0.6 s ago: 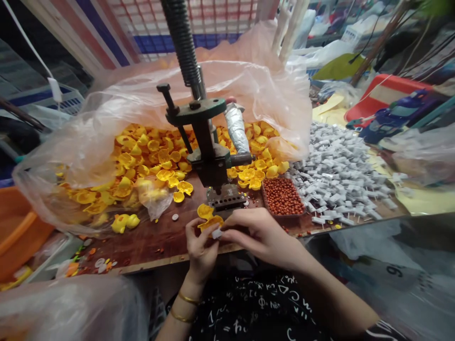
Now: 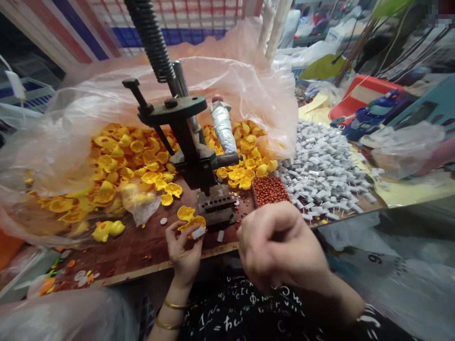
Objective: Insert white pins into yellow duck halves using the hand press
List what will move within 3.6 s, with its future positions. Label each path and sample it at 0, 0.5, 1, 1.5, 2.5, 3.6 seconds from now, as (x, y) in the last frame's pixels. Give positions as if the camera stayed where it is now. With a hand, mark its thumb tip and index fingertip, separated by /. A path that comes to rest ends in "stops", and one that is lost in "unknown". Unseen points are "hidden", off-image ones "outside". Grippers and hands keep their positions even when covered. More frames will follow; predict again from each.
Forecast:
yellow duck shell: (191, 222) (189, 219) (202, 222) (194, 224) (198, 210) (208, 196)
white pin block: (198, 232) (196, 230) (206, 237) (198, 231) (192, 216) (204, 201)
left hand: (201, 230)/(198, 226) (200, 229)/(197, 224) (205, 234)/(201, 220) (203, 231)/(200, 221) (195, 215)/(199, 210) (207, 201)/(209, 204)
right hand: (250, 253)/(248, 259) (241, 222)/(243, 225) (215, 236)/(207, 235) (247, 206)/(239, 206) (209, 216)/(204, 215) (207, 61)/(209, 83)

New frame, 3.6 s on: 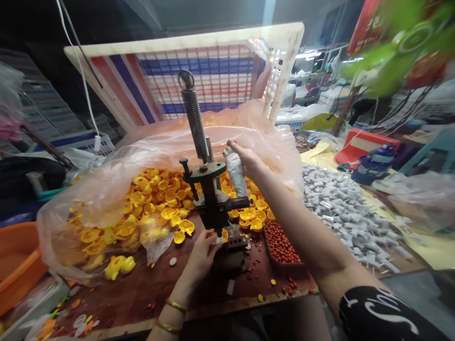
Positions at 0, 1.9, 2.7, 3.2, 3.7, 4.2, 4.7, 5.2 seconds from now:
yellow duck shell: hidden (188, 245) (218, 256) (219, 258) (214, 263) (213, 274) (213, 264) (219, 254)
white pin block: hidden hidden (262, 234) (233, 257) (228, 261) (227, 274) (227, 267) (227, 263)
left hand: (222, 241)/(223, 245) (189, 253)/(181, 254) (213, 260)/(207, 245) (219, 265)/(211, 249) (210, 268)/(206, 248) (209, 272)/(212, 253) (205, 263)/(206, 245) (219, 273)/(207, 245)
right hand: (230, 135)/(230, 146) (302, 215)/(296, 211) (259, 242)/(263, 236) (233, 262)/(236, 257) (223, 274)/(223, 248) (223, 286)/(216, 269) (216, 276)/(214, 264) (217, 267)/(226, 261)

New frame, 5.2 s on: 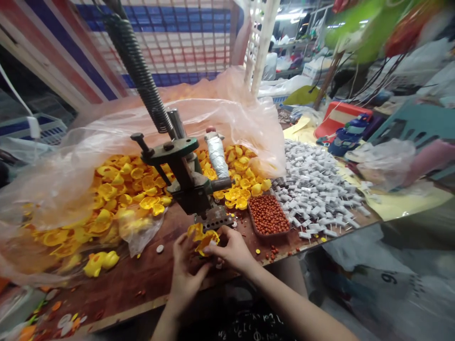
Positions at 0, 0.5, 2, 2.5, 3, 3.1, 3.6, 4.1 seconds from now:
tape-wrapped press lever with red knob: (217, 154) (217, 154) (217, 154) (212, 136) (216, 157) stops
yellow duck shell: (203, 239) (190, 235) (202, 224) (200, 222) hidden hidden hidden hidden
yellow duck shell: hidden hidden hidden hidden hidden (236, 182) (205, 248) (203, 243)
white pin block: (211, 246) (184, 241) (199, 224) (197, 224) hidden hidden hidden hidden
left hand: (204, 256)/(190, 232) (188, 243)/(185, 240) (205, 228)/(203, 220) (205, 227)/(202, 222) (173, 259)/(164, 242) (203, 256)/(196, 240) (218, 257)/(205, 245) (206, 257)/(202, 245)
right hand: (201, 251)/(211, 244) (257, 210)/(255, 212) (220, 169)/(220, 179) (213, 120)/(209, 136) (226, 184)/(223, 182) (232, 190)/(230, 185) (281, 188)/(277, 190) (234, 232)/(233, 232)

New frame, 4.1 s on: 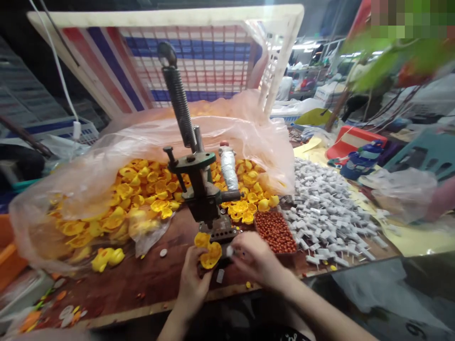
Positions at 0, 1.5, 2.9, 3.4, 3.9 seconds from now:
tape-wrapped press lever with red knob: (229, 168) (229, 168) (233, 148) (229, 167) (229, 167)
yellow duck shell: (208, 251) (198, 244) (205, 230) hidden hidden
white pin block: (230, 251) (193, 249) (202, 231) hidden hidden
left hand: (209, 266)/(207, 253) (196, 249)/(198, 244) (212, 233)/(211, 232) (170, 266)/(158, 245) (216, 266)/(207, 256)
right hand: (239, 244)/(238, 244) (204, 251)/(204, 248) (238, 140)/(224, 147) (234, 214)/(238, 205) unknown

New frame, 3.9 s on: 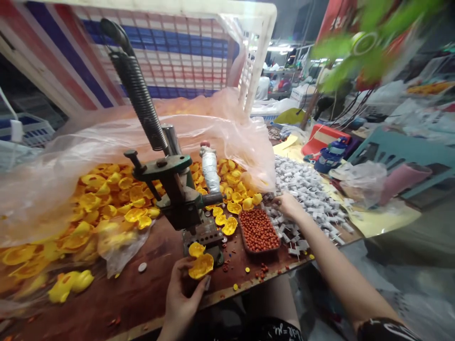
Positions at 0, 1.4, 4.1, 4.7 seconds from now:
yellow duck shell: (200, 261) (184, 250) (182, 242) outside
white pin block: hidden (178, 258) (177, 247) hidden
left hand: (201, 274)/(191, 265) (181, 260)/(180, 253) (182, 251)/(185, 243) outside

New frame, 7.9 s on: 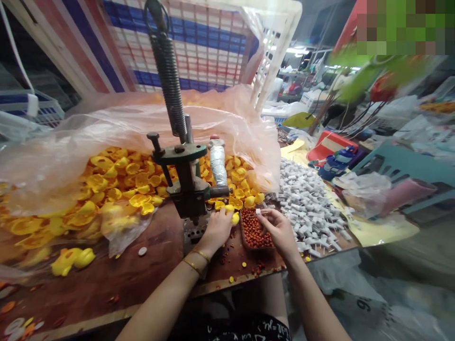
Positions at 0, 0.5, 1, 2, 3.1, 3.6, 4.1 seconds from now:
tape-wrapped press lever with red knob: (218, 162) (218, 162) (218, 162) (218, 162) (240, 151) (218, 164) (218, 164)
yellow duck shell: (234, 218) (205, 256) (197, 249) (184, 242) (193, 228) hidden hidden
white pin block: (259, 213) (209, 275) (202, 269) (179, 248) (188, 231) hidden hidden
left hand: (231, 223)/(233, 217) (211, 272)/(202, 257) (192, 270)/(202, 256) (181, 251)/(185, 248) (196, 233)/(196, 231) (125, 277)/(116, 253) (195, 255)/(193, 244)
right hand: (256, 217)/(257, 214) (216, 275)/(209, 271) (222, 259)/(213, 255) (195, 249)/(192, 250) (235, 138)/(220, 139) (219, 210)/(219, 211) (267, 206)/(262, 209)

